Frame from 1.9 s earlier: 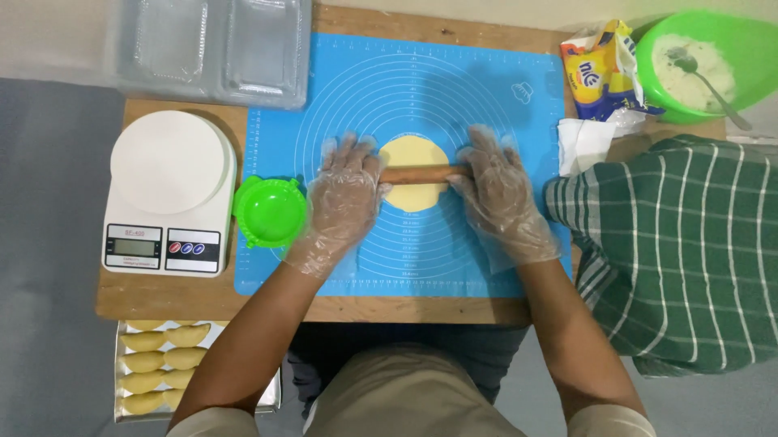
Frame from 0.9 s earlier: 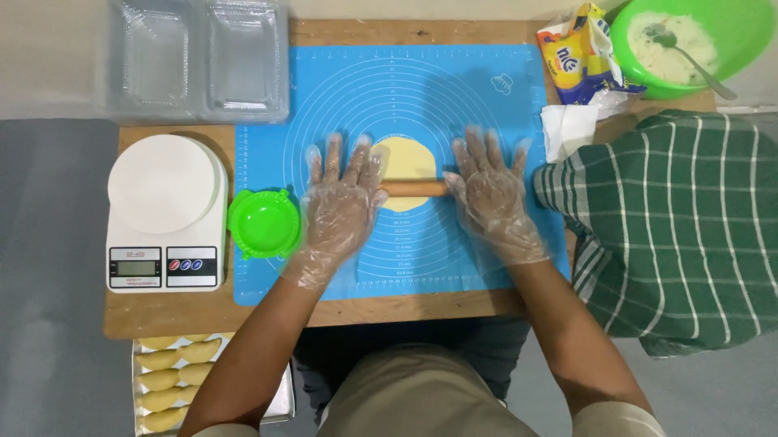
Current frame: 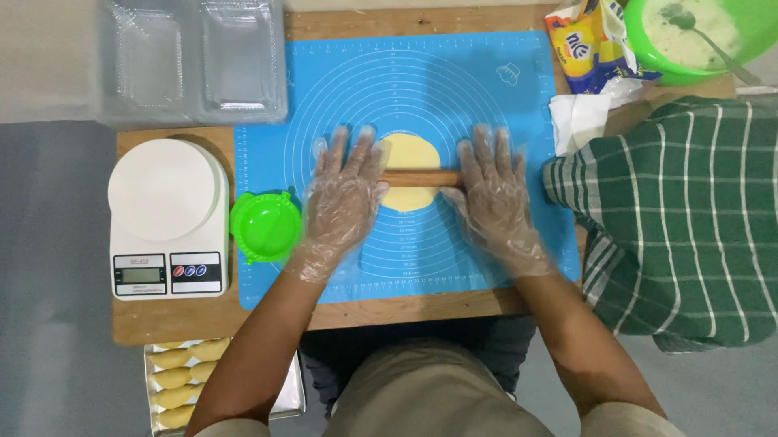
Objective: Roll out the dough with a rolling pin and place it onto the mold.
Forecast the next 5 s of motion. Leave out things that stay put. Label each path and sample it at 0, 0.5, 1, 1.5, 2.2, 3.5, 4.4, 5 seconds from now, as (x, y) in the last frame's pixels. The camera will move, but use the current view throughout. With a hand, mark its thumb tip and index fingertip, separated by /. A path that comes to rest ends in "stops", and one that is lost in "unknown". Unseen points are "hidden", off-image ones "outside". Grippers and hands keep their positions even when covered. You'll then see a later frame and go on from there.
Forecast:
wooden rolling pin: (419, 178) (420, 190) (418, 149) (418, 174) (423, 170) (423, 185) (400, 149) (415, 168)
left hand: (386, 184)/(381, 145) (375, 198)/(381, 172) (392, 135)/(384, 103) (384, 180)/(380, 153) (405, 135)/(407, 95) (394, 166)/(390, 125) (373, 147)/(369, 107) (379, 178)/(386, 140)
right hand: (441, 190)/(460, 139) (455, 217)/(464, 172) (441, 124)/(457, 87) (450, 183)/(460, 161) (446, 178)/(469, 134) (442, 194)/(448, 144) (415, 111)/(417, 67) (434, 175)/(446, 123)

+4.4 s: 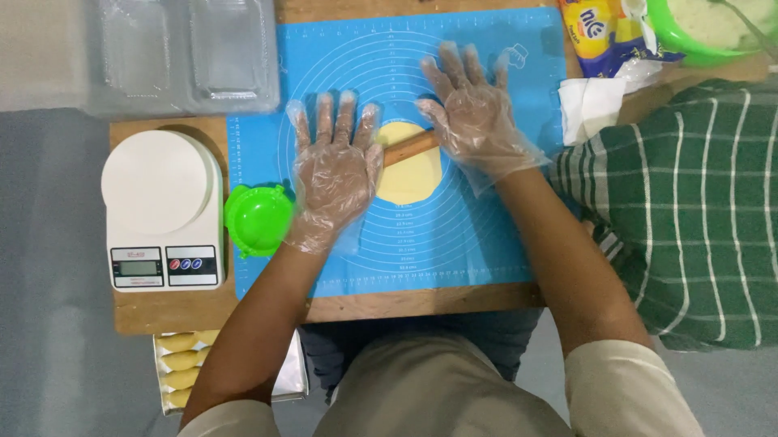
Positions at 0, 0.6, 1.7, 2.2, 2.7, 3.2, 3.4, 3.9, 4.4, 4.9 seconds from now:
wooden rolling pin: (408, 147) (424, 168) (419, 166) (425, 146) (408, 163) (412, 157) (409, 165) (414, 182) (418, 169) (423, 189)
left hand: (380, 145)/(376, 103) (386, 178)/(394, 138) (373, 175)/(371, 147) (380, 97)/(381, 56) (364, 178)/(352, 134) (366, 147)/(344, 109) (361, 184)/(344, 145) (363, 203)/(360, 173) (385, 142)/(366, 109) (388, 173)/(376, 129)
right hand: (424, 105)/(426, 57) (443, 175)/(457, 120) (449, 172)/(465, 150) (460, 166)/(474, 123) (450, 164)/(449, 137) (445, 161)/(450, 125) (444, 167)/(448, 130) (444, 170)/(453, 155) (446, 171)/(457, 122) (458, 197)/(469, 171)

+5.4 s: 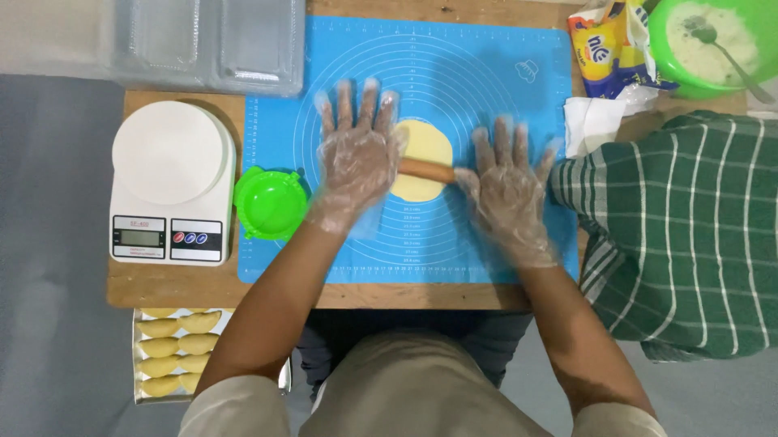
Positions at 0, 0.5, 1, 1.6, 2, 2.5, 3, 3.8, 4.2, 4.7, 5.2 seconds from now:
wooden rolling pin: (428, 171) (411, 148) (413, 147) (430, 172) (430, 182) (422, 181) (422, 178) (413, 136) (411, 138) (407, 141) (393, 131)
left hand: (405, 132)/(391, 90) (374, 126)/(349, 84) (390, 148)/(375, 104) (387, 179)/(395, 146) (385, 186)/(391, 157) (386, 178)/(379, 140) (388, 186)/(372, 140) (392, 73)/(388, 28) (393, 86)/(384, 41) (390, 159)/(374, 111) (377, 152)/(361, 112)
right hand: (458, 170)/(479, 129) (430, 95)/(447, 48) (431, 105)/(436, 61) (456, 194)/(473, 144) (470, 192)/(474, 159) (451, 183)/(458, 140) (451, 184)/(451, 140) (439, 119)/(464, 76) (437, 134)/(455, 88) (429, 117)/(435, 66) (380, 80)/(374, 35)

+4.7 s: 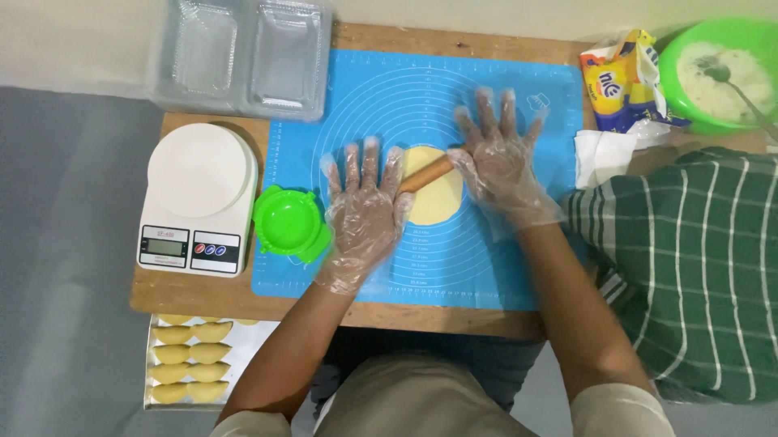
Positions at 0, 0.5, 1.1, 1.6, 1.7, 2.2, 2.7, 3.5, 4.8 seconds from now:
wooden rolling pin: (427, 175) (414, 164) (423, 171) (437, 176) (441, 177) (440, 184) (451, 222) (450, 211) (422, 224)
left hand: (409, 192)/(397, 147) (397, 185)/(384, 147) (405, 189)/(398, 148) (402, 206)/(414, 168) (404, 211)/(414, 173) (410, 195)/(410, 159) (393, 224)/(402, 187) (428, 154)/(442, 121) (387, 201)/(397, 160)
right hand: (449, 152)/(456, 106) (404, 116)/(400, 76) (445, 145)/(449, 107) (453, 170)/(463, 128) (460, 177)/(469, 135) (465, 162)/(481, 128) (496, 232)/(507, 213) (484, 250)/(500, 220) (449, 284)/(461, 244)

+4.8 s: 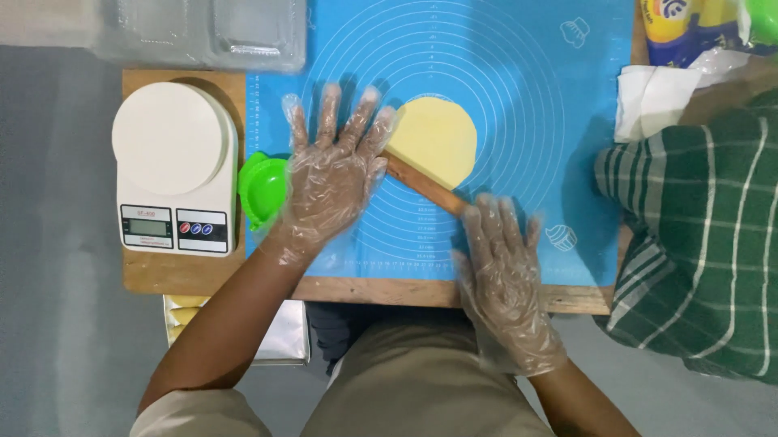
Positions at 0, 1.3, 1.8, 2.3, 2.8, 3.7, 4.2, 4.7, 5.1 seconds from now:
wooden rolling pin: (424, 186) (434, 167) (431, 161) (428, 107) (427, 149) (413, 115) (419, 147) (431, 137) (416, 146)
left hand: (383, 159)/(393, 109) (391, 162)/(384, 115) (392, 151)/(377, 97) (388, 48)/outside (394, 140)/(383, 87) (387, 107)/(383, 58) (379, 136)/(387, 92) (411, 78)/(429, 34) (376, 128)/(380, 77)
right hand: (456, 252)/(469, 208) (472, 182)/(486, 133) (459, 165)/(480, 107) (467, 39)/outside (447, 130)/(463, 79) (431, 89)/(451, 34) (446, 181)/(462, 137) (444, 172)/(480, 129) (435, 197)/(452, 138)

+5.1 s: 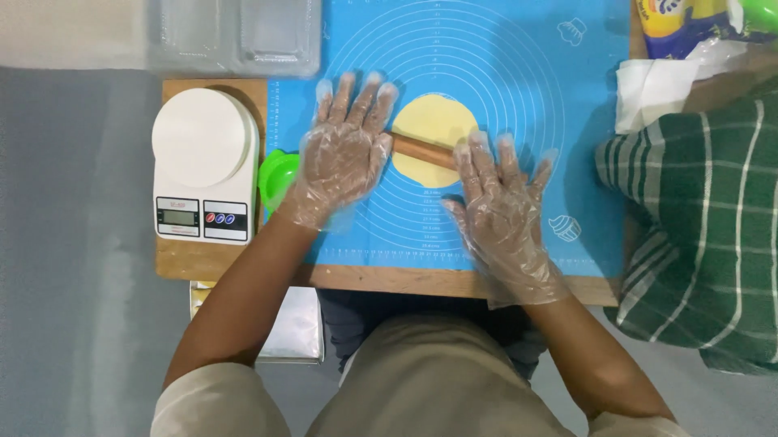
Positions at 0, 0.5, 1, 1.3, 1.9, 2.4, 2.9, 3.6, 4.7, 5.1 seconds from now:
wooden rolling pin: (424, 151) (427, 164) (430, 170) (440, 140) (449, 115) (448, 140) (446, 138) (447, 95) (421, 104) (417, 100)
left hand: (387, 135)/(390, 87) (381, 178)/(382, 130) (389, 158)/(398, 115) (419, 90)/(411, 46) (420, 87)/(413, 43) (407, 132)/(425, 97) (407, 115)/(409, 76) (441, 24)/outside (379, 152)/(386, 104) (377, 167)/(389, 114)
right hand: (443, 199)/(458, 142) (464, 208)/(466, 162) (468, 198)/(479, 161) (472, 135)/(511, 84) (472, 81)/(492, 27) (459, 170)/(493, 118) (471, 153)/(502, 103) (473, 109)/(498, 57) (435, 94)/(450, 44) (431, 93)/(442, 43)

